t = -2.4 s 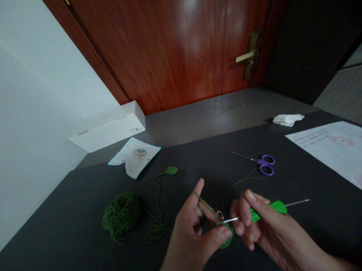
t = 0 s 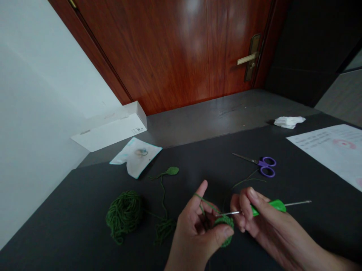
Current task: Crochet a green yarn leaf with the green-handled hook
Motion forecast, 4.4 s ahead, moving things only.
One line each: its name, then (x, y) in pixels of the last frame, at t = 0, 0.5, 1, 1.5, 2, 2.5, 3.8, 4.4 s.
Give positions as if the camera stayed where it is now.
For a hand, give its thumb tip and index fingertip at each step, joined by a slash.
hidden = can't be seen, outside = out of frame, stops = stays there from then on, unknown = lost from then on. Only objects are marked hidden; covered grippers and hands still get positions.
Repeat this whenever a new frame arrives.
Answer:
green-handled crochet hook: (266, 209) (279, 211) (274, 207) (282, 213) (310, 254) (248, 239) hidden (285, 218)
green crocheted leaf in progress: (225, 230) (228, 238) (228, 238) (229, 241) (225, 234) (217, 221) (226, 245) (231, 260)
left hand: (231, 227)/(206, 183) (237, 238)/(214, 189) (237, 238)/(213, 189) (238, 241)/(215, 191) (230, 233)/(217, 195) (221, 222)/(203, 188) (234, 242)/(223, 198) (238, 262)/(235, 210)
right hand: (246, 190)/(250, 222) (252, 192)/(263, 236) (251, 190)/(259, 231) (254, 194)/(264, 238) (275, 239)/(267, 260) outside unknown

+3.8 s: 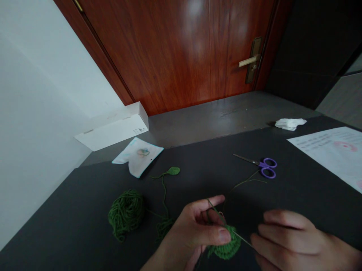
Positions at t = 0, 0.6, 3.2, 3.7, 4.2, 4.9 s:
green-handled crochet hook: hidden (284, 217) hidden hidden (290, 228) (272, 213)
green crocheted leaf in progress: (227, 243) (232, 257) hidden hidden hidden (224, 224)
left hand: (235, 239)/(224, 198) (239, 258)/(236, 210) unknown

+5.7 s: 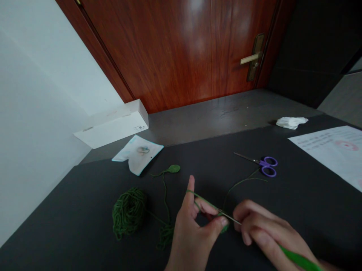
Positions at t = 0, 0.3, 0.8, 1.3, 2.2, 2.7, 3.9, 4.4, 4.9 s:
green-handled crochet hook: (288, 254) (250, 243) (319, 258) (277, 211) (272, 212) (309, 206) hidden hidden hidden
green crocheted leaf in progress: (222, 223) (227, 240) (236, 259) (238, 258) (237, 242) (254, 230) hidden hidden hidden
left hand: (223, 217)/(190, 180) (237, 234)/(212, 189) (244, 265)/(225, 198) (243, 265)/(237, 206) (210, 196)/(215, 187) (180, 187)/(193, 190) unknown
right hand: (255, 235)/(248, 253) (243, 254)/(238, 250) (292, 250)/outside (255, 193)/(267, 238) (241, 225)/(256, 220) (265, 215)/(281, 212) unknown

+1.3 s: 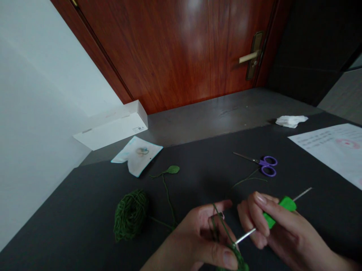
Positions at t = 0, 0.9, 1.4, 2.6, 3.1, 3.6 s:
green-handled crochet hook: (276, 213) (271, 213) (308, 208) hidden hidden hidden
green crocheted leaf in progress: (238, 261) (236, 245) (253, 232) hidden hidden hidden
left hand: (241, 270)/(237, 207) (209, 197)/(214, 188) (177, 189)/(191, 192) unknown
right hand: (253, 194)/(266, 240) (240, 228)/(255, 222) (264, 218)/(281, 213) unknown

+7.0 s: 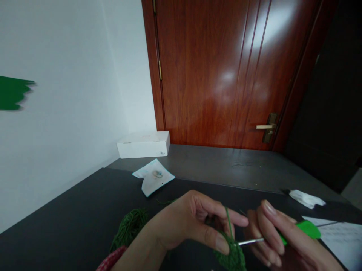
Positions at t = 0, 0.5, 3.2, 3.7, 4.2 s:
green-handled crochet hook: (294, 233) (282, 223) hidden hidden hidden
green crocheted leaf in progress: (231, 254) (229, 226) hidden hidden (239, 252)
left hand: (240, 265)/(247, 222) (231, 233)/(230, 224) unknown
right hand: (261, 202)/(273, 250) (258, 199)/(264, 236) unknown

